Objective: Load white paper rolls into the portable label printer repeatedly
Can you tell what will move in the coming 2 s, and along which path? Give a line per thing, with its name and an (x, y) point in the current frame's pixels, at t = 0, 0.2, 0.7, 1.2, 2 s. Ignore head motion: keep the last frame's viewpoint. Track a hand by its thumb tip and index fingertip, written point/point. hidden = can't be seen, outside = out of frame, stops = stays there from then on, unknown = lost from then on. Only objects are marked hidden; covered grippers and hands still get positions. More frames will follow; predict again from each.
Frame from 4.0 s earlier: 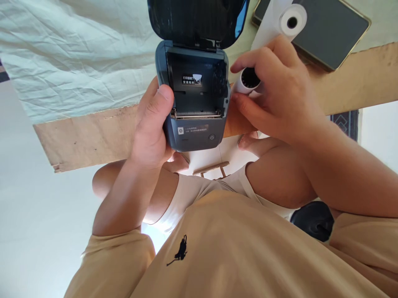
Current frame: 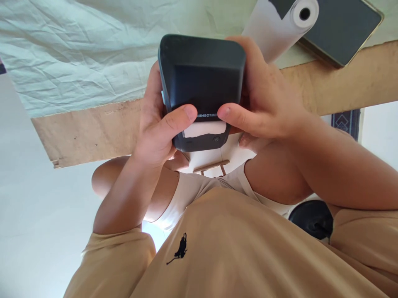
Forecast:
dark portable label printer: (201, 91) (201, 90) (201, 90) (194, 75) (192, 76)
left hand: (215, 109)/(184, 62) (210, 109)/(190, 63) (222, 111)/(193, 64) (175, 80)/(179, 34) unknown
right hand: (211, 108)/(205, 56) (211, 108)/(205, 56) (191, 112)/(209, 59) (200, 99)/(209, 30) (208, 91)/(211, 32)

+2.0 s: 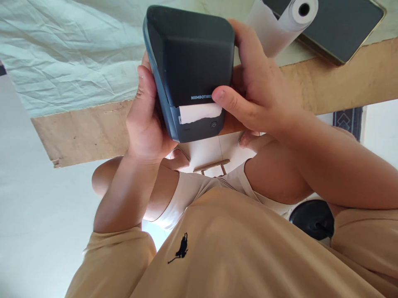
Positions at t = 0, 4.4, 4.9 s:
right hand: (204, 90)/(209, 29) (229, 70)/(238, 75) (218, 111)/(196, 74)

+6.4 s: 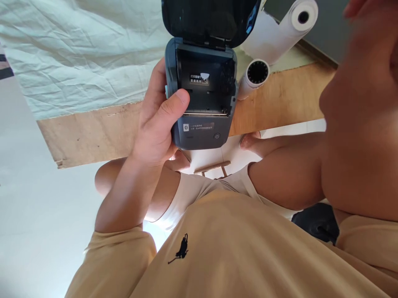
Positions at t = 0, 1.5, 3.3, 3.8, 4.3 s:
dark portable label printer: (201, 84) (202, 84) hidden (204, 87) (206, 92)
white paper roll with narrow core: (290, 29) (290, 47) (200, 98) hidden hidden

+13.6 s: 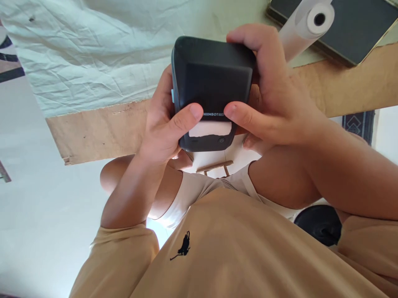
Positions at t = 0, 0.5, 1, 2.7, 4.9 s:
dark portable label printer: (210, 93) (209, 93) (210, 93) (206, 88) (208, 81)
left hand: (223, 99)/(198, 73) (226, 102)/(196, 72) (230, 97)/(199, 73) (162, 55)/(172, 107) unknown
right hand: (217, 108)/(207, 52) (214, 115)/(209, 50) (214, 114)/(210, 52) (218, 115)/(206, 40) (248, 101)/(242, 68)

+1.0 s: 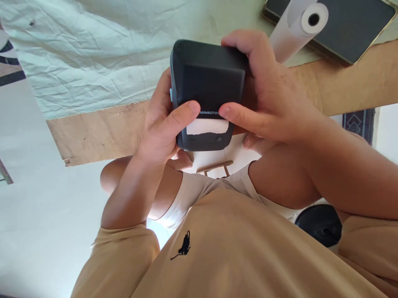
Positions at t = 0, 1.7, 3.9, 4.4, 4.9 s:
dark portable label printer: (207, 94) (203, 89) (204, 82) stops
left hand: (225, 98)/(196, 75) (158, 57)/(170, 108) unknown
right hand: (210, 115)/(207, 54) (215, 116)/(202, 42) (246, 102)/(239, 69) unknown

